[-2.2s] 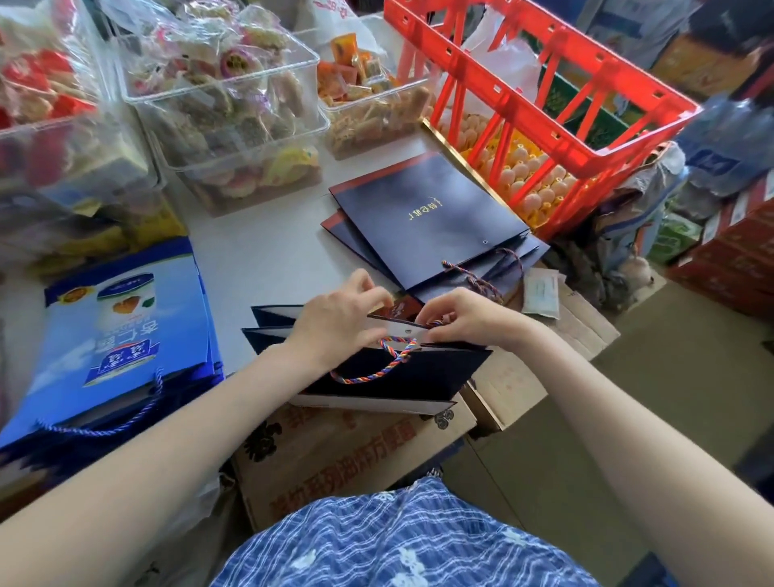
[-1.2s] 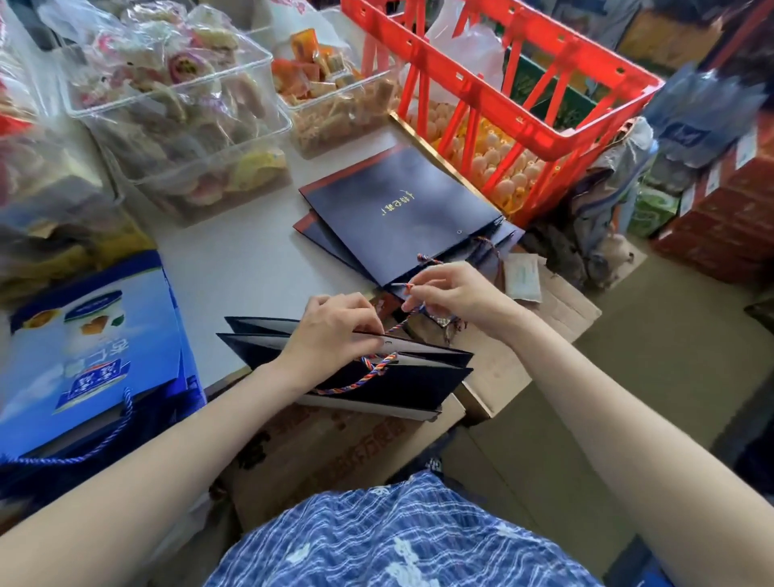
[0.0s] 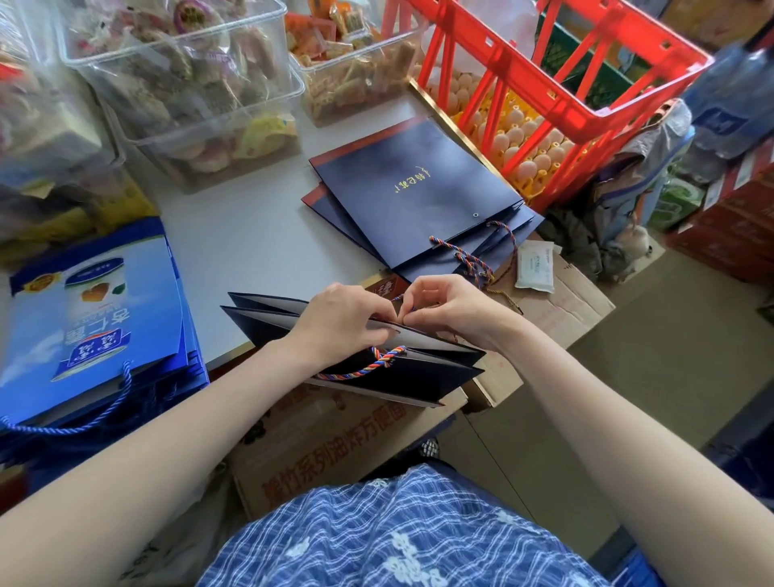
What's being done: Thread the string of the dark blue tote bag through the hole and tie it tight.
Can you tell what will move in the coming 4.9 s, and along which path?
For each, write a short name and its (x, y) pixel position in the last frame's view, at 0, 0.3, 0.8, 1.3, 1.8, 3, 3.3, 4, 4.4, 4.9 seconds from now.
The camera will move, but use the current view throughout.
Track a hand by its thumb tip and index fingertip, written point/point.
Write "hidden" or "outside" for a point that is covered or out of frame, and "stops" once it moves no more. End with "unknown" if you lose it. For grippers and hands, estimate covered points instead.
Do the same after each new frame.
dark blue paper tote bag with braided handles: (363, 361) (362, 360) (362, 355) (350, 348) (348, 361) (352, 353) (351, 353) (350, 351) (351, 353) (357, 349)
left hand: (392, 324)/(397, 317) (395, 319)/(395, 316) (392, 317)/(394, 302) (385, 285)/(395, 278) (389, 289)/(393, 292) (392, 299)/(387, 298) (395, 306)/(392, 302) (392, 301)/(394, 300) (397, 294)/(402, 300) (413, 283)/(380, 297)
right hand: (403, 323)/(405, 313) (401, 319)/(404, 309) (403, 312)/(394, 302) (410, 287)/(412, 289) (392, 295)/(398, 303) (403, 293)/(396, 292) (402, 292)/(391, 291) (405, 289)/(395, 287) (395, 310)/(397, 287) (411, 287)/(421, 261)

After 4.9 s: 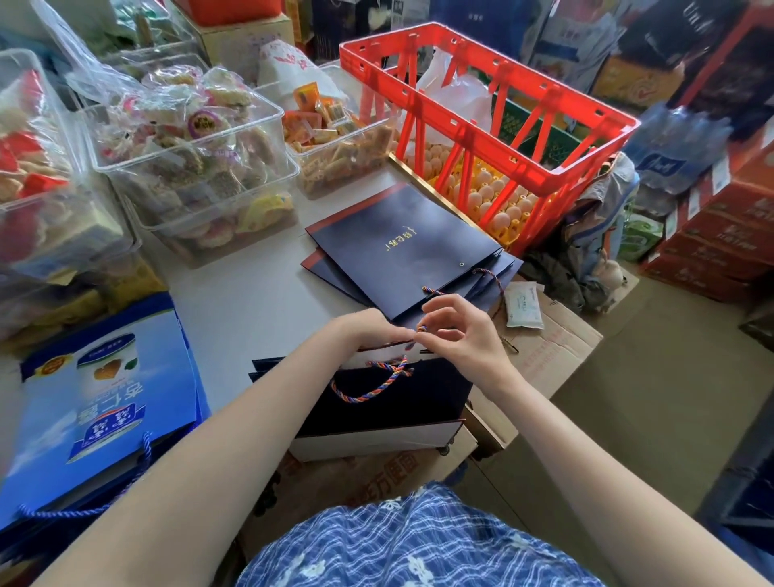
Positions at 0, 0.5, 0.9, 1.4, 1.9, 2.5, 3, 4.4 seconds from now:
dark blue paper tote bag with braided handles: (369, 399) (373, 408) (372, 409) (366, 413) (366, 419) (372, 408) stops
left hand: (414, 331)/(385, 347) (384, 309)/(387, 312) (363, 295)/(371, 303) (369, 385)/(357, 403) (385, 369)/(407, 374) (401, 408)/(388, 406) (405, 363)/(410, 391) (400, 359)/(392, 347)
right hand: (414, 335)/(421, 311) (422, 356)/(422, 321) (431, 354)/(418, 329) (382, 382)/(397, 386) (412, 352)/(430, 396) (419, 391)/(400, 407) (407, 354)/(411, 360) (411, 360)/(397, 356)

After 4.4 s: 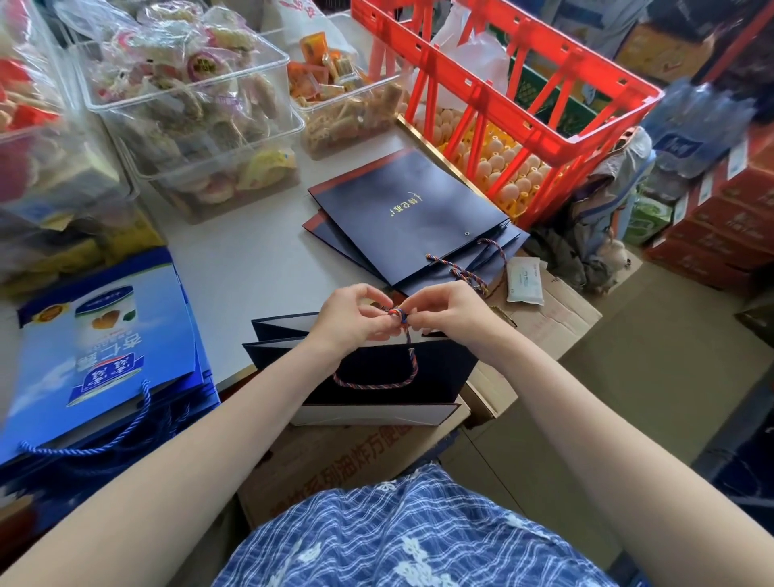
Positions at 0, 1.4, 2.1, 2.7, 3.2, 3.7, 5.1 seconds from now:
dark blue paper tote bag with braided handles: (369, 369) (368, 357) (387, 356) (392, 339) (390, 357) (399, 355) (393, 355)
left hand: (401, 320)/(393, 308) (385, 305)/(377, 308) (437, 329)/(440, 349) (344, 314)/(364, 325) (340, 323)/(321, 353) (369, 316)/(363, 327) (365, 323)/(359, 327)
right hand: (412, 322)/(398, 317) (406, 304)/(413, 284) (436, 306)/(435, 274) (423, 334)/(443, 343) (369, 325)/(367, 329) (369, 329)/(364, 319) (372, 322)/(359, 321)

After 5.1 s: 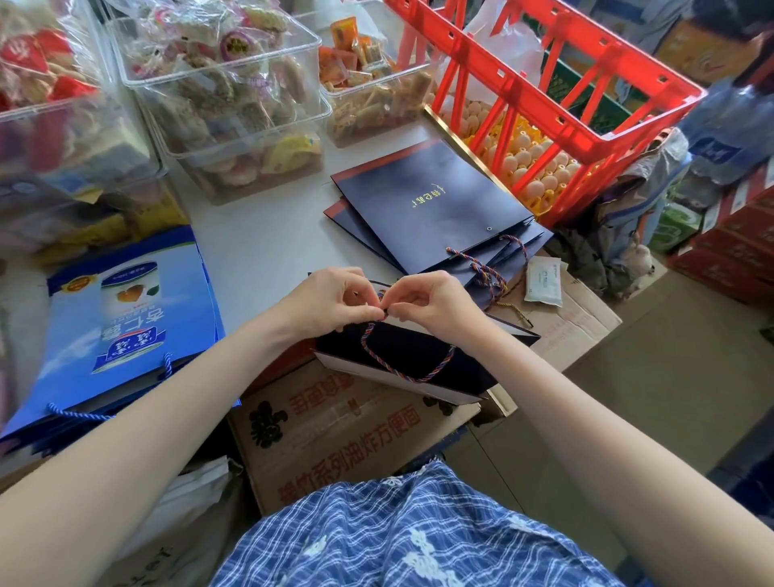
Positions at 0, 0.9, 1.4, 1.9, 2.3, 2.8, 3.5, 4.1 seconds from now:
dark blue paper tote bag with braided handles: (411, 345) (407, 333) (414, 324) (412, 329) (416, 339) (419, 335) (421, 337) (394, 238)
left hand: (385, 311)/(379, 315) (373, 315)/(372, 311) (391, 301)/(392, 313) (349, 281)/(342, 245) (392, 294)/(390, 259) (391, 273)/(397, 268) (392, 293)/(378, 286) (363, 143)/(338, 109)
right hand: (392, 310)/(380, 309) (387, 283)/(400, 265) (413, 303)/(426, 256) (448, 309)/(450, 276) (466, 333)/(454, 284) (453, 285)/(451, 284) (449, 307)/(457, 301) (458, 154)/(458, 145)

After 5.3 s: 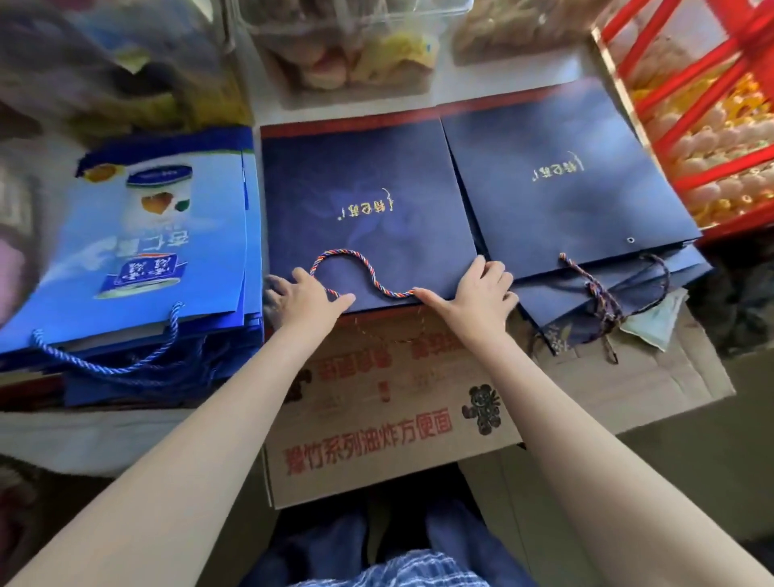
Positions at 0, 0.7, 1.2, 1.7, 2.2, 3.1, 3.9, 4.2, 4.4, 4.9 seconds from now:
dark blue paper tote bag with braided handles: (366, 212) (359, 213) (355, 213) (347, 213) stops
dark blue paper tote bag with braided handles: (566, 179) (566, 179) (566, 179) (566, 179) (609, 195) (626, 202) (555, 266) stops
left hand: (349, 292)/(292, 274) (341, 385)/(367, 368) (351, 296)/(332, 264) (448, 277)/(453, 244) (568, 291)/(569, 253) (604, 288)/(604, 248) (486, 356)/(483, 346) (511, 345)/(503, 339) (514, 343)/(503, 338) (518, 342)/(523, 343)
right hand: (414, 287)/(477, 267) (399, 295)/(433, 259) (405, 291)/(437, 263) (560, 279)/(561, 270) (633, 304)/(626, 313) outside (583, 350)/(599, 343) (562, 339)/(562, 325) (539, 337)/(547, 322) (551, 323)/(544, 307)

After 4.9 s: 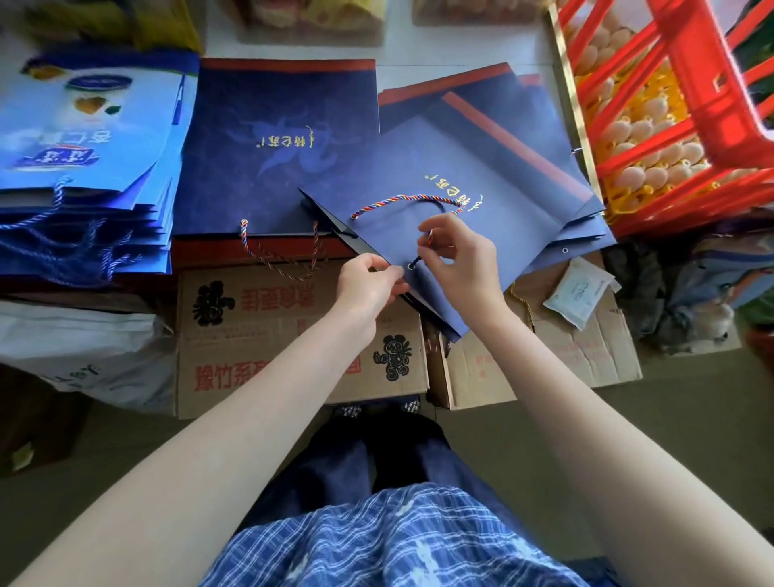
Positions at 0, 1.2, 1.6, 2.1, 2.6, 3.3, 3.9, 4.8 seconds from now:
dark blue paper tote bag with braided handles: (447, 208) (451, 189) (446, 190) (557, 160) (446, 269) (369, 280) (392, 276) (394, 276)
left hand: (397, 267)/(398, 266) (435, 231)/(427, 241) (420, 269)/(440, 222) (625, 52)/(607, 37) (526, 145)/(516, 143) (416, 210)/(422, 203) (457, 220)/(450, 211) (455, 274)/(449, 235)
right hand: (426, 250)/(420, 234) (462, 243)/(457, 226) (529, 188)/(506, 159) outside (483, 247)/(509, 255) outside (481, 254)/(478, 257) (461, 252)/(455, 267)

